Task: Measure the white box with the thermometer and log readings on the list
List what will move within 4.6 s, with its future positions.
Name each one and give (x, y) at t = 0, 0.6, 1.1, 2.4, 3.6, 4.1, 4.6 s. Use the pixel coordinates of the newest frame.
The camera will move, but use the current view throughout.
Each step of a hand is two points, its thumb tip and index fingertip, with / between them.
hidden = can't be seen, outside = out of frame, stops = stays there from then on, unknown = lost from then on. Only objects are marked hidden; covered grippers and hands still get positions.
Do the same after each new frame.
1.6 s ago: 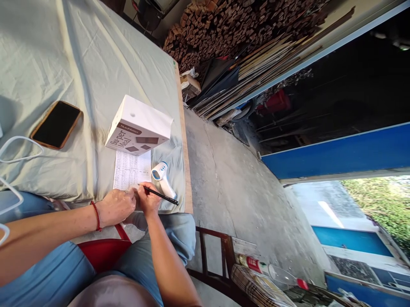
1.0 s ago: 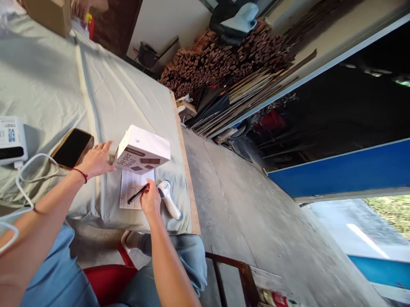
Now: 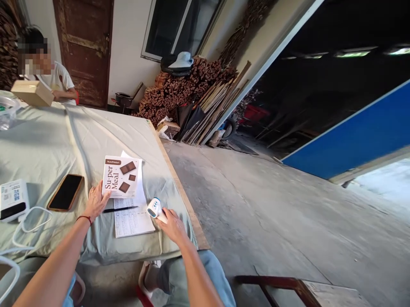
white infrared thermometer: (156, 211) (154, 189) (138, 185) (156, 201) (160, 209) stops
black pen: (120, 209) (120, 209) (120, 209) (120, 209) (164, 227) stops
right hand: (159, 219)/(160, 209) (150, 194)/(144, 198) (133, 188)/(130, 189) (155, 207)/(158, 198) (147, 225)/(147, 226) stops

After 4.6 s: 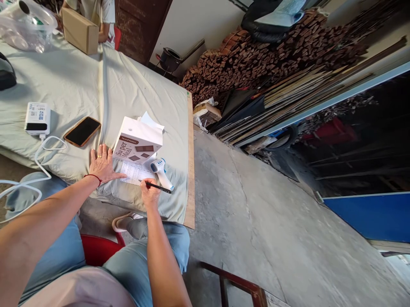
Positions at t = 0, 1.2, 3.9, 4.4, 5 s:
white Super Meal box: (138, 142) (138, 142) (129, 136) (128, 135) (130, 137)
white infrared thermometer: (161, 173) (161, 173) (147, 136) (142, 135) (150, 144)
black pen: (157, 187) (157, 187) (126, 160) stops
left hand: (125, 173)/(110, 149) (124, 173)/(110, 149) (113, 143)/(112, 143) (114, 144)/(112, 143) (119, 150)/(111, 137)
right hand: (143, 181)/(143, 183) (144, 181)/(144, 184) (144, 143)/(138, 147) (138, 142)/(133, 143) (145, 149)/(147, 148)

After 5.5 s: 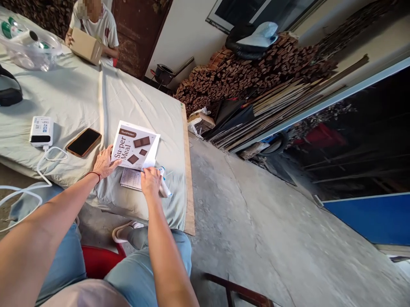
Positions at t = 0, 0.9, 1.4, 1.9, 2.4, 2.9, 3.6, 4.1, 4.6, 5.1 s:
black pen: (133, 169) (159, 197) (155, 193) (156, 193) (156, 194) (154, 193) (157, 194) (154, 192) (132, 171) (132, 171)
left hand: (120, 161)/(114, 146) (124, 178)/(107, 159) (129, 182)/(109, 163) (129, 182)/(109, 163) (129, 183)/(110, 163) (129, 182)/(110, 162) (129, 182)/(110, 162) (117, 172)/(106, 152) (116, 155)/(114, 152) (115, 153)/(113, 152)
right hand: (142, 173)/(142, 171) (147, 187)/(146, 186) (141, 186)/(140, 188) (142, 187)/(141, 188) (142, 187)/(141, 189) (143, 187)/(142, 189) (144, 187)/(144, 189) (152, 185)/(150, 180) (155, 180)/(162, 176) unknown

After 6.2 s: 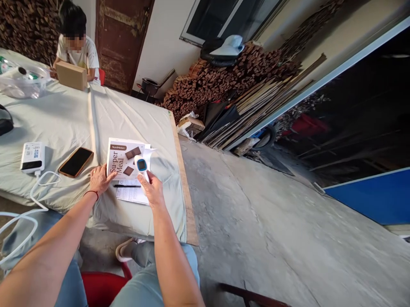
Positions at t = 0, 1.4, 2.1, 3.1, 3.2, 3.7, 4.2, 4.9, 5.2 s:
white Super Meal box: (126, 159) (131, 166) stops
white infrared thermometer: (142, 168) (162, 195) (162, 195) (162, 195) (162, 195) (162, 195) (162, 195) (162, 195) (159, 189)
black pen: (127, 186) (156, 209) (152, 209) (152, 209) (154, 210) (152, 211) (152, 211) (130, 196) (125, 193)
left hand: (114, 173)/(108, 167) (128, 210)/(132, 201) (128, 211)/(132, 203) (128, 211)/(131, 203) (128, 210)/(132, 203) (128, 211)/(131, 203) (128, 210)/(131, 203) (113, 182)/(110, 168) (114, 175)/(110, 168)
right hand: (138, 175)/(139, 173) (141, 201)/(140, 201) (140, 203)/(139, 205) (141, 203)/(140, 205) (141, 203)/(141, 205) (141, 203)/(141, 206) (142, 203)/(141, 205) (141, 193)/(139, 191) (155, 193)/(163, 190)

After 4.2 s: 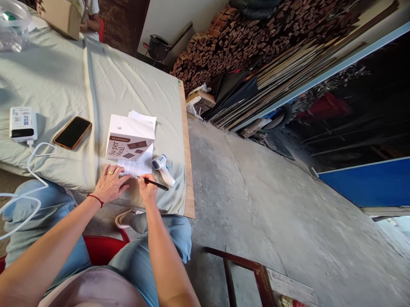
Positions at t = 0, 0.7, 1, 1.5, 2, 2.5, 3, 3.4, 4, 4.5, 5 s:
white Super Meal box: (130, 138) (129, 139) (129, 136) (124, 133) (124, 132) (123, 132) (130, 140) stops
white infrared thermometer: (163, 170) (163, 170) (160, 164) (144, 137) (137, 134) (136, 133) (164, 166) (165, 171) stops
black pen: (154, 183) (131, 168) (125, 163) (125, 163) (125, 163) (125, 163) (125, 163) (129, 167) (162, 194) (154, 185) (151, 185)
left hand: (127, 184)/(130, 177) (111, 156)/(108, 141) (112, 148)/(108, 141) (110, 142)/(108, 140) (110, 143)/(108, 139) (117, 150)/(107, 140) (116, 156)/(110, 139) (111, 161)/(107, 149) (129, 186)/(134, 176) (130, 187)/(134, 180) (129, 187)/(135, 180)
right hand: (142, 177)/(141, 179) (141, 167)/(139, 166) (156, 168)/(164, 165) (144, 143)/(139, 151) (135, 138)/(132, 146) (133, 139)/(130, 146) (162, 170)/(169, 167) (141, 172)/(139, 170) (146, 178)/(144, 176) (139, 177)/(138, 178) (138, 178)/(137, 179)

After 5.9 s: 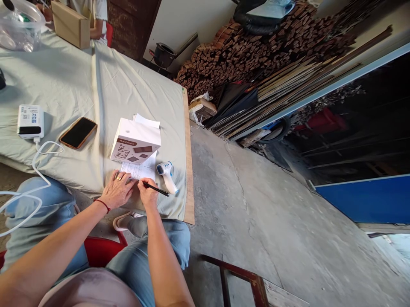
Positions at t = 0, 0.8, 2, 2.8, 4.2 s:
white Super Meal box: (135, 142) (135, 142) hidden (129, 132) (130, 132)
white infrared thermometer: (167, 176) (167, 176) (167, 176) (152, 137) (165, 161)
black pen: (155, 188) (155, 188) (127, 171) (128, 166) (128, 166)
right hand: (141, 181)/(140, 182) (142, 181)/(141, 182) (138, 172)/(135, 170) (148, 141)/(144, 151) (160, 166)/(164, 164)

